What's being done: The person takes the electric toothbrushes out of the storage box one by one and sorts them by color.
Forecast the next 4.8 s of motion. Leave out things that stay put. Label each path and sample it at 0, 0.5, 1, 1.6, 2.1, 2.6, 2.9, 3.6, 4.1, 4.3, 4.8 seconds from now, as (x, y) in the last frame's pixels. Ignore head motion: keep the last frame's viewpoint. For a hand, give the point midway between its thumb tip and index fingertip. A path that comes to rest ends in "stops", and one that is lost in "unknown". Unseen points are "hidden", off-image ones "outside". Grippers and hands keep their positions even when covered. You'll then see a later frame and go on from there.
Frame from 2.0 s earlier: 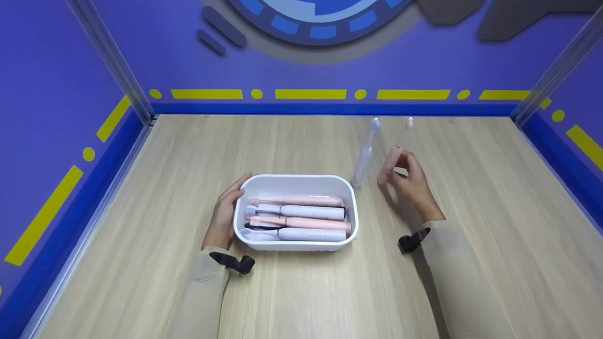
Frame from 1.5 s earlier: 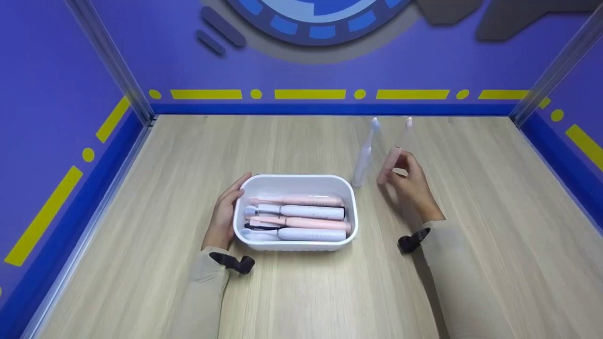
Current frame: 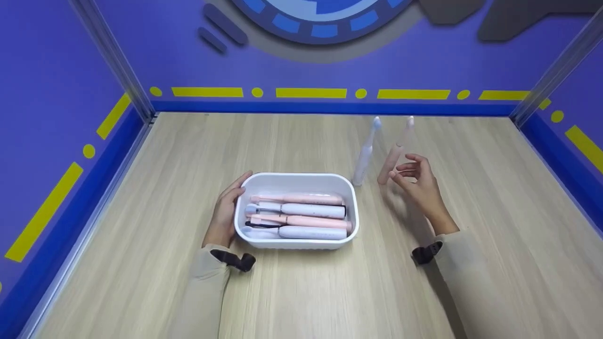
right hand: (401, 169) (397, 175) (384, 177) (362, 183) (348, 186) (335, 185) (324, 188) (315, 192) (311, 194) (310, 195) (305, 199)

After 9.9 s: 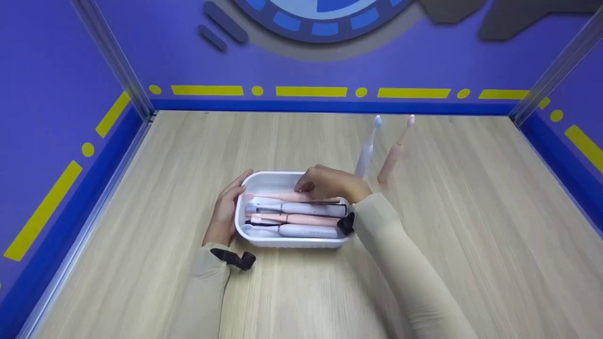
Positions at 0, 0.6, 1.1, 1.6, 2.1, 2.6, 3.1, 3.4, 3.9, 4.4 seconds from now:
pink electric toothbrush: (300, 197) (300, 193) (300, 186) (303, 176) (310, 167) (326, 161) (342, 156) (354, 154) (372, 152) (390, 152)
right hand: (305, 199) (308, 196) (308, 190) (312, 181) (321, 173) (336, 170) (353, 166) (362, 165) (379, 163) (397, 162)

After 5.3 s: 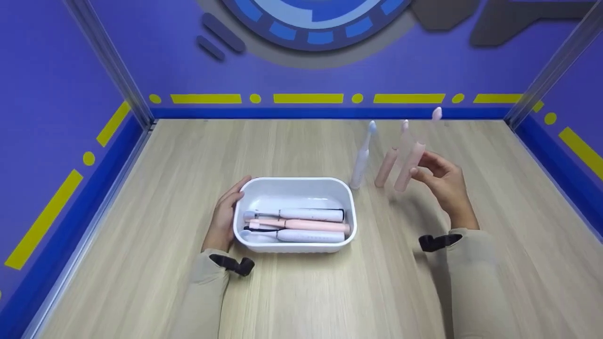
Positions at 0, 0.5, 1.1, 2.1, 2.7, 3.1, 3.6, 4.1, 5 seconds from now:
right hand: (415, 166) (409, 166) (406, 165) (406, 168) (406, 169) (407, 169) (410, 168) (418, 167) (402, 170)

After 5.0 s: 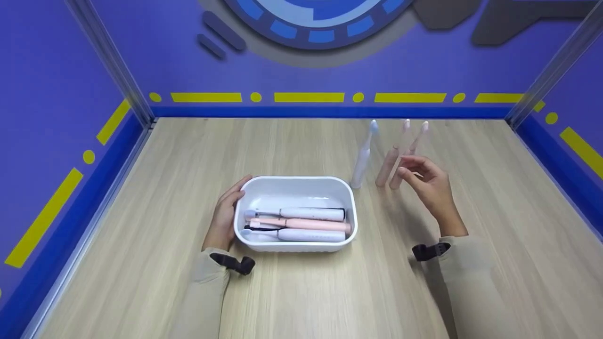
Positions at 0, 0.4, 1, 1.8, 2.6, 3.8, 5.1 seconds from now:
right hand: (403, 170) (385, 172) (358, 178) (326, 200) (311, 208) (304, 215) (310, 213)

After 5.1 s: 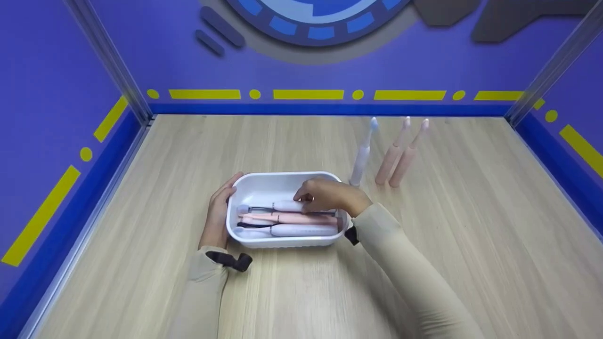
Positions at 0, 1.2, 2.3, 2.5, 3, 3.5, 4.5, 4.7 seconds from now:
white electric toothbrush: (288, 206) (288, 205) (297, 171) (309, 159) (329, 152) (340, 156) (341, 167) (341, 166)
right hand: (310, 211) (303, 210) (311, 180) (321, 170) (339, 162) (349, 166) (349, 174) (347, 175)

